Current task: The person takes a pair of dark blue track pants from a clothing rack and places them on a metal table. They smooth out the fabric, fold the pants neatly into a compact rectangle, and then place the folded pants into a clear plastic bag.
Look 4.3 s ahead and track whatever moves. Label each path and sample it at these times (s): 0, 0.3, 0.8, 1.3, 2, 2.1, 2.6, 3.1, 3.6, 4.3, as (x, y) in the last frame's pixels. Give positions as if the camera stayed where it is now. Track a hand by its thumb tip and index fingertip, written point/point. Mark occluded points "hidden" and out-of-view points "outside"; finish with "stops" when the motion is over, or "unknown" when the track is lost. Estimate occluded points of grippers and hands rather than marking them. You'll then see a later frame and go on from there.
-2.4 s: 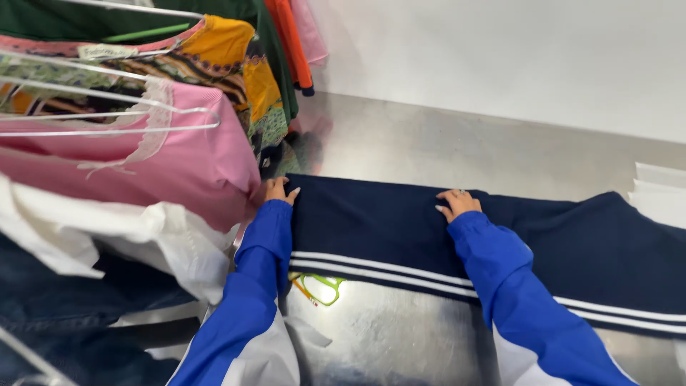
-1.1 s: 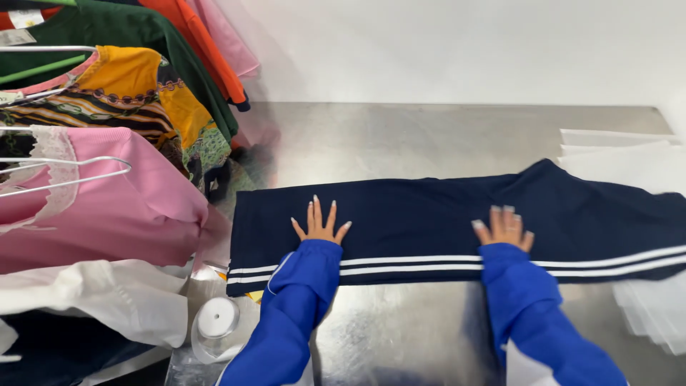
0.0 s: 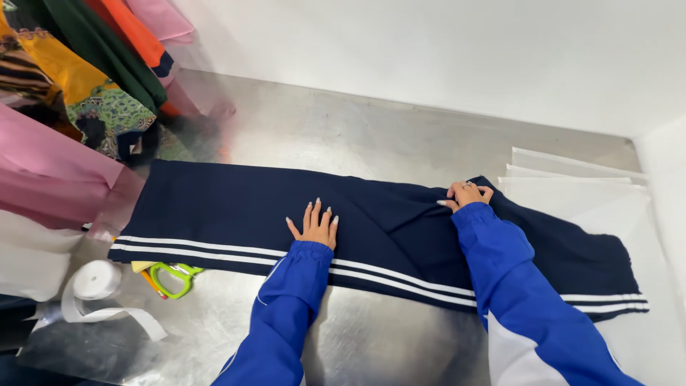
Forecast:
navy track pants with white stripes: (381, 231) (383, 237) (391, 243) (386, 236) (414, 254) (414, 255) (369, 229) (357, 241) (371, 235) (353, 238)
left hand: (337, 219)/(331, 211) (342, 222)/(327, 210) (398, 217)/(391, 192) (396, 183)/(387, 172) (457, 195)/(442, 196) (470, 200)/(446, 193) (460, 231)/(455, 205) (475, 249)/(493, 217) (492, 246)/(494, 207) (464, 230)/(464, 215)
right hand: (443, 201)/(451, 198) (455, 186)/(467, 179) (535, 236)/(556, 224) (535, 213)/(544, 205) (483, 209)/(490, 199) (502, 206)/(510, 198) (538, 252)/(562, 236) (607, 248)/(629, 257) (645, 264)/(672, 274) (605, 252)/(638, 263)

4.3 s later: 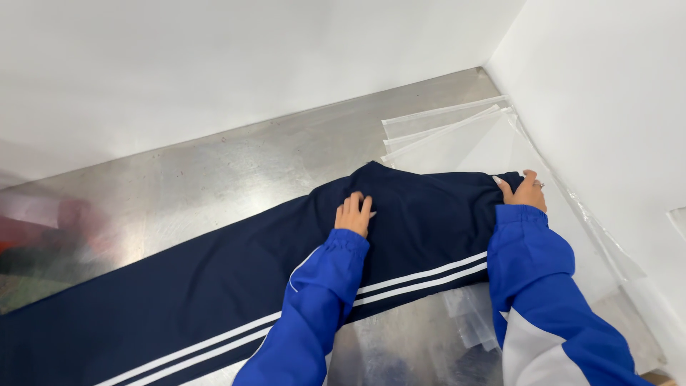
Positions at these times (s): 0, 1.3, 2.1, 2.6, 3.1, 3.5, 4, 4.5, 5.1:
navy track pants with white stripes: (273, 273) (302, 264) (293, 269) (294, 260) (303, 269) (284, 273) (260, 288) (260, 294) (269, 278)
left hand: (376, 212)/(370, 198) (299, 252)/(287, 229) (250, 297)/(226, 279) (246, 287)/(225, 266) (104, 308)/(91, 291) (129, 300)/(106, 280) (71, 356)/(43, 349) (46, 350)/(12, 356) (12, 362)/(7, 353)
right hand: (497, 177)/(526, 173) (463, 223)/(486, 201) (350, 268)/(359, 240) (287, 273)/(287, 254) (261, 305)/(270, 273) (227, 284)/(229, 262) (158, 295)/(161, 264) outside/(88, 380) outside

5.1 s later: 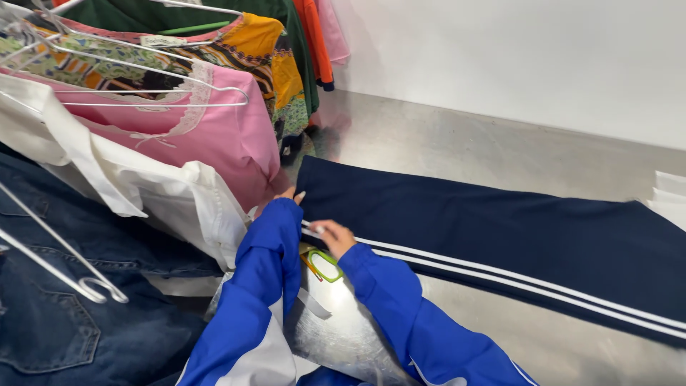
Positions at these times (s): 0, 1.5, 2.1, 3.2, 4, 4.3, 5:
navy track pants with white stripes: (498, 241) (567, 264) (609, 267) (594, 264) (553, 251) (554, 252) (530, 254)
left hand: (305, 193)/(295, 186) (374, 223)/(360, 225) (526, 230)/(515, 210) (465, 232)/(438, 228) (499, 213)/(489, 203) (583, 268)/(571, 257) (476, 241)/(456, 237)
right hand: (314, 227)/(308, 222) (407, 274)/(417, 253) (566, 253)/(539, 247) (528, 267)/(542, 248) (539, 248)/(527, 242) (593, 261)/(583, 262) (536, 249)/(546, 244)

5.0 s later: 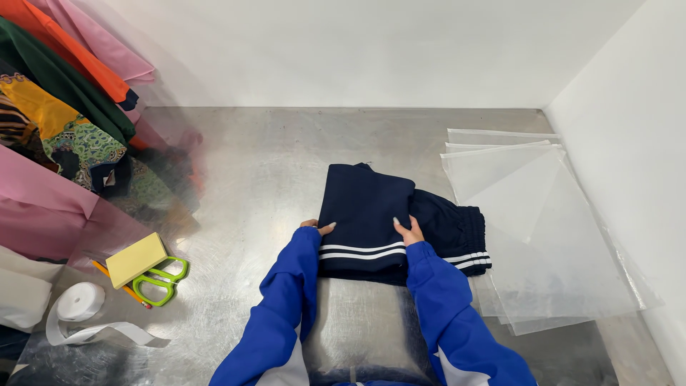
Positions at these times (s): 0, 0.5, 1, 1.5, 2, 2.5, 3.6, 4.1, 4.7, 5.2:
navy track pants with white stripes: (386, 223) (387, 223) (390, 219) (432, 204) (435, 230) (422, 234) (297, 221) (246, 193) (234, 190) (236, 191)
left hand: (337, 224)/(324, 225) (342, 211)/(320, 226) (342, 213)/(324, 195) (477, 238)/(462, 220) (415, 242)/(377, 230) (393, 265)/(383, 240) (264, 217)/(257, 211) (212, 210)/(202, 207) (247, 231)/(236, 206) (252, 235)/(237, 210)
right hand: (389, 217)/(401, 210) (391, 224)/(403, 213) (408, 237)/(420, 219) (479, 232)/(475, 234) (459, 243)/(474, 249) (436, 255)/(436, 252) (325, 232)/(319, 218) (268, 200)/(277, 189) (250, 222)/(285, 193) (285, 240)/(296, 219)

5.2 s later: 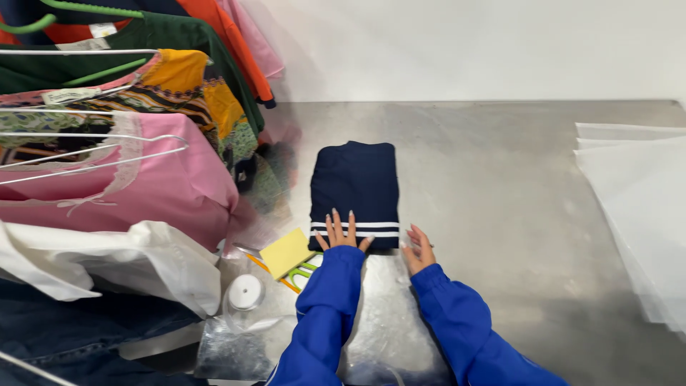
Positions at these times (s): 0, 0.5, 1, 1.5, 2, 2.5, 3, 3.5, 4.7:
navy track pants with white stripes: (355, 195) (343, 205) stops
clear plastic bag: (645, 220) (645, 220) (645, 220) (643, 227) (491, 217) (485, 246) (499, 201) (493, 190) (470, 194)
left hand: (371, 239)/(353, 214) (469, 230)/(467, 224) (529, 242)/(534, 240) (536, 235)/(540, 234) (477, 238)/(493, 242) (469, 237)/(462, 235) (471, 244)/(484, 237) (488, 243)/(490, 241) (549, 277)/(534, 264)
right hand: (403, 245)/(413, 224) (580, 272)/(584, 270) (630, 278)/(653, 267) (633, 262)/(630, 255) (640, 238)/(623, 240) (602, 261)/(621, 257) (610, 253)/(631, 229) (634, 268)/(644, 251) (566, 276)/(558, 263)

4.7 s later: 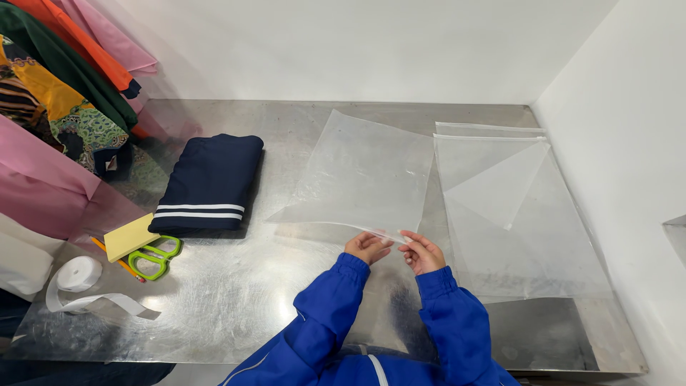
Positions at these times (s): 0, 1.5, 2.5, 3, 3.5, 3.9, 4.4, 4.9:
navy track pants with white stripes: (210, 183) (210, 183) (236, 171) (222, 206) (263, 238) (253, 229) (263, 212) (304, 207)
clear plastic bag: (362, 180) (377, 178) (365, 174) (355, 173) (332, 169) (339, 169) (338, 191) (294, 195)
left hand: (389, 242)/(383, 232) (279, 220)/(269, 222) (220, 176)/(220, 187) (155, 217)/(163, 208) (192, 232)/(206, 230) (203, 234)/(216, 230) (238, 226)/(250, 219) (291, 218)/(300, 214)
right hand: (407, 242)/(404, 232) (350, 216)/(355, 215) (332, 204)/(336, 198) (299, 205)/(297, 196) (301, 178)/(300, 176) (309, 196)/(304, 184) (297, 200)/(286, 184) (253, 203)/(232, 192)

